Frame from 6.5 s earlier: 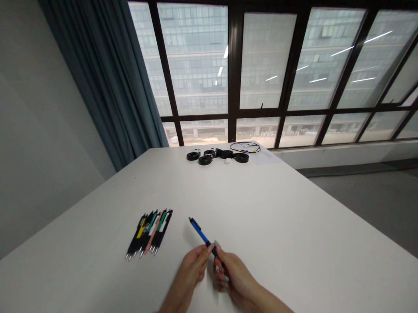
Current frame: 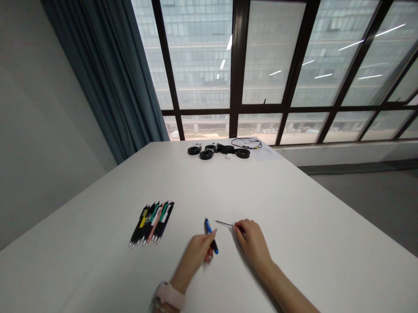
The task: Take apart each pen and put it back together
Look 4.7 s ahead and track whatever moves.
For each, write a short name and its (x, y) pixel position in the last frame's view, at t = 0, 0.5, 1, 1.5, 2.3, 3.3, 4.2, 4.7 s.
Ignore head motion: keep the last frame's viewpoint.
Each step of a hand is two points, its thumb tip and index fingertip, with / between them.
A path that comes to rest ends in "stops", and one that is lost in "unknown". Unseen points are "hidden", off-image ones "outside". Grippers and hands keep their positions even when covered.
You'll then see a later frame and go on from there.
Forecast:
blue pen barrel with black grip: (212, 237) (222, 227) (223, 225) (223, 222) (219, 223) stops
left hand: (220, 228)/(212, 250) (224, 224)/(220, 234) unknown
right hand: (235, 226)/(233, 230) (239, 228)/(237, 230) (234, 234)/(230, 235) (235, 231)/(234, 233) (237, 232)/(231, 226) (243, 222)/(239, 219) (243, 223)/(239, 220) (238, 227)/(231, 216)

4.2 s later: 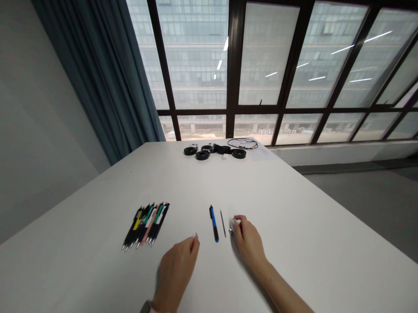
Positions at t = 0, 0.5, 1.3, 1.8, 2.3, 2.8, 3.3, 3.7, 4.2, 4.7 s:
right hand: (238, 222)/(234, 220) (232, 227)/(226, 216) (222, 235)/(216, 224) (223, 234)/(217, 224) (222, 231)/(219, 217) (220, 235)/(219, 220) (220, 234)/(219, 219) (222, 231)/(220, 219) (233, 221)/(232, 229) (228, 228)/(225, 219)

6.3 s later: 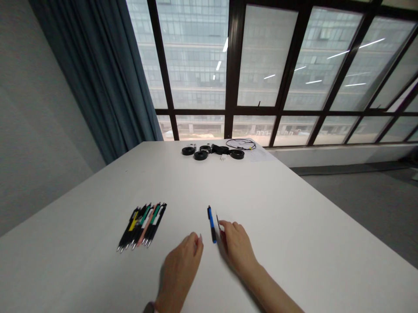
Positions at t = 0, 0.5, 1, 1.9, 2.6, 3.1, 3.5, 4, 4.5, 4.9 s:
blue pen barrel with black grip: (212, 224) (212, 224) (212, 223) (204, 227) (202, 227) (198, 226) (196, 222) (186, 221) (179, 220) (176, 221)
thin ink refill: (219, 226) (219, 226) (219, 225) (220, 225) (214, 223) (215, 227) (214, 227) (212, 227) (208, 231) (203, 237)
left hand: (198, 238)/(198, 246) (205, 238)/(212, 230) (210, 234)/(212, 231) (210, 234)/(211, 236) (203, 234)/(205, 230) (200, 230)/(204, 229) (201, 224)/(202, 223) (194, 222)/(192, 222) (188, 219)/(184, 220) (187, 218)/(184, 219)
right hand: (226, 231)/(218, 224) (228, 232)/(219, 221) (223, 233)/(216, 222) (222, 234)/(214, 223) (223, 235)/(213, 222) (218, 237)/(213, 222) (221, 235)/(212, 224) (219, 234)/(211, 224) (216, 240)/(210, 230) (211, 247)/(205, 240)

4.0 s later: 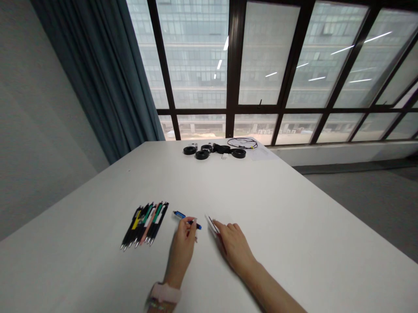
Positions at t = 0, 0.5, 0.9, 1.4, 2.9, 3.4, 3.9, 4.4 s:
blue pen barrel with black grip: (187, 220) (180, 219) (178, 220) (180, 220) (196, 230) stops
thin ink refill: (214, 226) (209, 230) (204, 236) (205, 235) (215, 234) (215, 232) stops
left hand: (195, 221)/(194, 221) (189, 218)/(185, 219) (188, 217)/(185, 218) (189, 218)/(188, 218) (208, 231)/(207, 231) (208, 230)/(207, 231) (206, 227)/(204, 229) (205, 226)/(203, 228)
right hand: (220, 233)/(212, 223) (217, 239)/(212, 229) (212, 246)/(206, 239) (213, 244)/(207, 236) (221, 227)/(220, 222) (217, 226)/(220, 225) (222, 224)/(221, 226) (226, 227)/(228, 220)

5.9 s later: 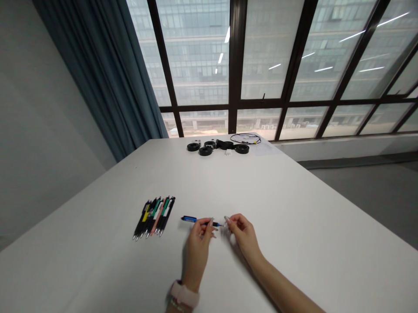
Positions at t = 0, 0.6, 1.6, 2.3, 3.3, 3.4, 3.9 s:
blue pen barrel with black grip: (201, 222) (200, 222) (202, 222) (203, 220) (199, 231) stops
silver pen tip cone: (227, 223) (221, 225) (224, 229) (222, 226) (221, 229) (220, 229) (221, 225)
left hand: (212, 222)/(211, 222) (213, 223)/(212, 222) (214, 227)/(215, 224) (216, 227)/(212, 217) (203, 216)/(213, 229) stops
right hand: (227, 219)/(229, 225) (222, 225)/(221, 228) (227, 219)/(226, 238) (222, 224)/(222, 231) (221, 227)/(221, 231) (221, 227)/(222, 227) (225, 224)/(223, 224)

